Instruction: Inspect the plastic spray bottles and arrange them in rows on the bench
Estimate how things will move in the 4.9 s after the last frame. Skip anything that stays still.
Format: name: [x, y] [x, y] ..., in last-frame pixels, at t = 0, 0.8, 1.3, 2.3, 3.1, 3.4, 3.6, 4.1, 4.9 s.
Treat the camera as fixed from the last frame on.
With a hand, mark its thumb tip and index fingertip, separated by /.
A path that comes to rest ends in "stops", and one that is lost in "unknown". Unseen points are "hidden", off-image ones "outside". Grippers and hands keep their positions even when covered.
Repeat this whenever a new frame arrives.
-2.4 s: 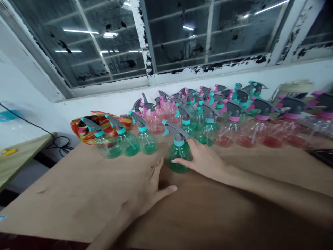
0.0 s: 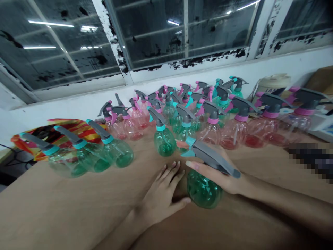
right hand: [189, 164]/[182, 159] [189, 164]/[184, 159] [190, 165]/[192, 166] [190, 166]/[182, 156] [191, 162]/[195, 166] [190, 163]/[189, 162] [191, 165]/[183, 160] [191, 166]/[180, 150] [187, 166]/[185, 159]

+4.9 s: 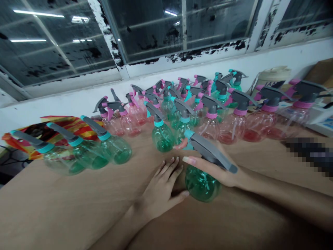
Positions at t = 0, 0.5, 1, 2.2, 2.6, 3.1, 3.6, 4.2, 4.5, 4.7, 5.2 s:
green spray bottle with grey trigger head: [203, 174] [204, 174] [203, 174] hidden [206, 176] [170, 173] [139, 147] [134, 143] stops
green spray bottle with grey trigger head: [162, 132] [162, 132] [162, 132] [162, 132] [162, 132] [162, 132] [162, 132] [162, 132] [162, 132] [162, 134] [166, 146]
left hand: [188, 193]/[183, 167] [188, 193]/[183, 167] [187, 194]/[182, 167] [188, 194]/[183, 166] [189, 195]/[182, 168] [159, 210]/[156, 184] [141, 232]/[141, 201] [139, 232]/[139, 200] [138, 231]/[138, 200] stops
right hand: [185, 161]/[183, 155] [186, 160]/[185, 156] [187, 159]/[179, 148] unknown

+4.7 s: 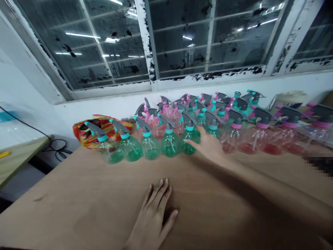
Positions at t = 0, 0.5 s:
green spray bottle with grey trigger head: [190, 135] [195, 145]
right hand: [187, 139]/[196, 127] [193, 152]/[202, 140]

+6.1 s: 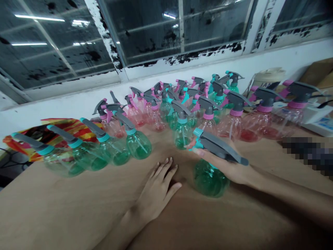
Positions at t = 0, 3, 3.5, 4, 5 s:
green spray bottle with grey trigger head: [211, 169] hidden [212, 175] stops

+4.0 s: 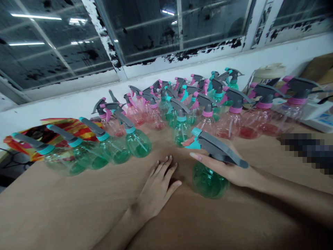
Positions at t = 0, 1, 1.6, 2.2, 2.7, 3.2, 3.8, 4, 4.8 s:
green spray bottle with grey trigger head: [211, 170] [212, 170] [205, 163] [164, 143] [160, 133] stops
green spray bottle with grey trigger head: [182, 127] [182, 127] [182, 127] [182, 127] [182, 127] [182, 127] [182, 133] [185, 148] [192, 193]
left hand: [181, 183]/[178, 164] [182, 185]/[177, 166] [186, 191]/[180, 173] [188, 200]/[183, 184] [191, 204]/[191, 187] [187, 201]/[190, 186] [179, 190]/[184, 182] [176, 186]/[173, 176] [204, 227]/[186, 172]
right hand: [193, 156]/[187, 147] [208, 182]/[203, 140] [203, 174]/[209, 158] [156, 148]/[167, 135] [153, 137]/[162, 126] [186, 132]/[190, 130] [176, 135]/[188, 124] [181, 153]/[193, 139] [175, 188]/[166, 158]

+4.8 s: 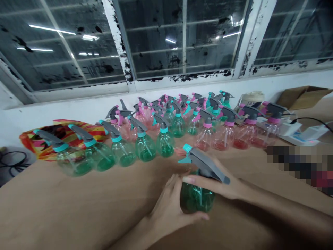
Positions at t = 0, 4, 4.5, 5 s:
green spray bottle with grey trigger head: [199, 185] [206, 153] [207, 157] hidden
left hand: [208, 221]/[191, 171] [187, 191]/[182, 172] stops
right hand: [187, 178]/[179, 155] [196, 142]/[189, 136] [196, 146]/[195, 145] unknown

